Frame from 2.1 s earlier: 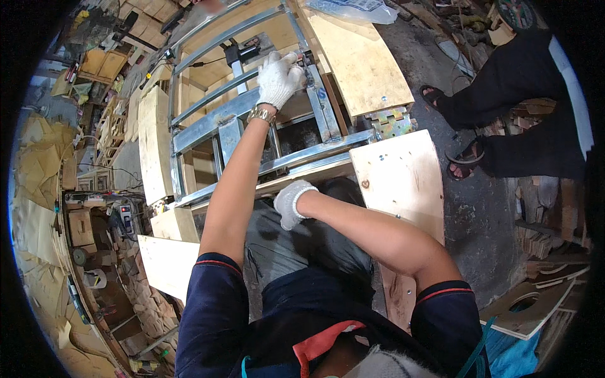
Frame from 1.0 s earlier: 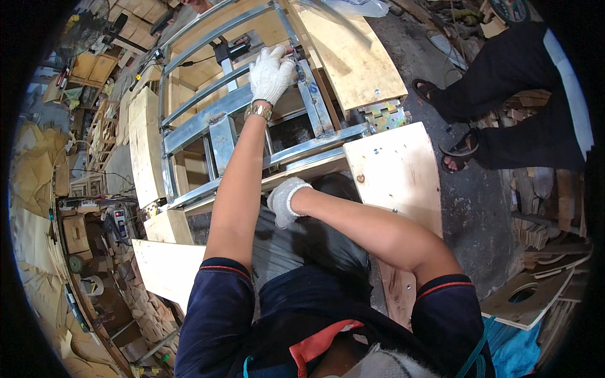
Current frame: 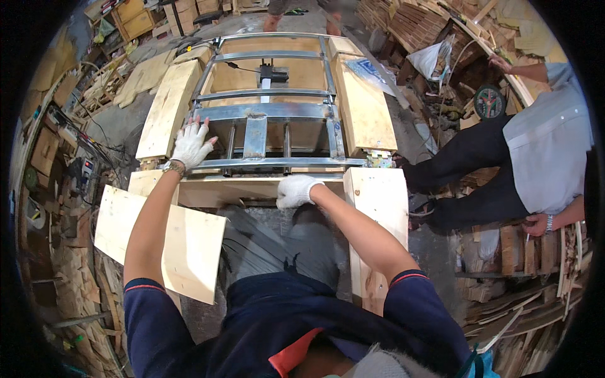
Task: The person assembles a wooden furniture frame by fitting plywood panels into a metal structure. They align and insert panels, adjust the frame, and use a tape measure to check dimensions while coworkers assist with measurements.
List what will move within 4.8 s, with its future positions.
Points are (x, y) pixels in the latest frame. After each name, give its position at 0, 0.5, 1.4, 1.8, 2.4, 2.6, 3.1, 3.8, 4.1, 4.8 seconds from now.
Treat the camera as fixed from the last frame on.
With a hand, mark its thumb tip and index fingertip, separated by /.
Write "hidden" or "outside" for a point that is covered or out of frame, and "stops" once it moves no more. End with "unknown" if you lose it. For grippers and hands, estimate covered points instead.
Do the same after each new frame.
left hand: (214, 137)/(205, 115) (230, 171)/(213, 156) (230, 162)/(209, 157) (226, 164)/(208, 157) (229, 164)/(208, 158) (229, 165)/(208, 158) (233, 164)/(210, 154) (227, 165)/(206, 157) stops
right hand: (278, 206)/(284, 200) (379, 139)/(382, 142) (265, 147)/(271, 117) (265, 166)/(267, 136) (267, 165)/(275, 141) (259, 163)/(279, 151) (292, 140)/(314, 157) (288, 146)/(308, 159) (288, 145)/(309, 158) (284, 146)/(302, 157)

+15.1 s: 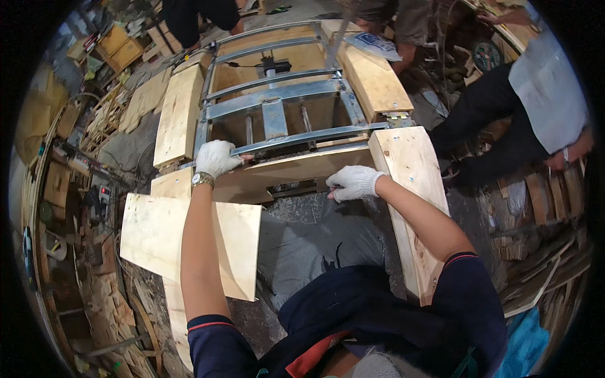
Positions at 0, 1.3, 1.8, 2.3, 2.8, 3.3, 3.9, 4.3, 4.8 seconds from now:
thin plywood panel: (188, 244) (188, 244) (188, 244) (188, 244) (185, 246) (197, 269) (197, 270) (198, 270) (202, 268)
left hand: (251, 159)/(230, 157) (256, 158)/(231, 155) (257, 159)/(231, 157) (205, 152)/(193, 139) (145, 193)/(129, 194) (150, 204)/(137, 202) stops
right hand: (332, 201)/(341, 193) (347, 74)/(346, 78) (344, 82)/(339, 82) (317, 201)/(315, 199) (315, 208)/(314, 205) (319, 203)/(320, 201) stops

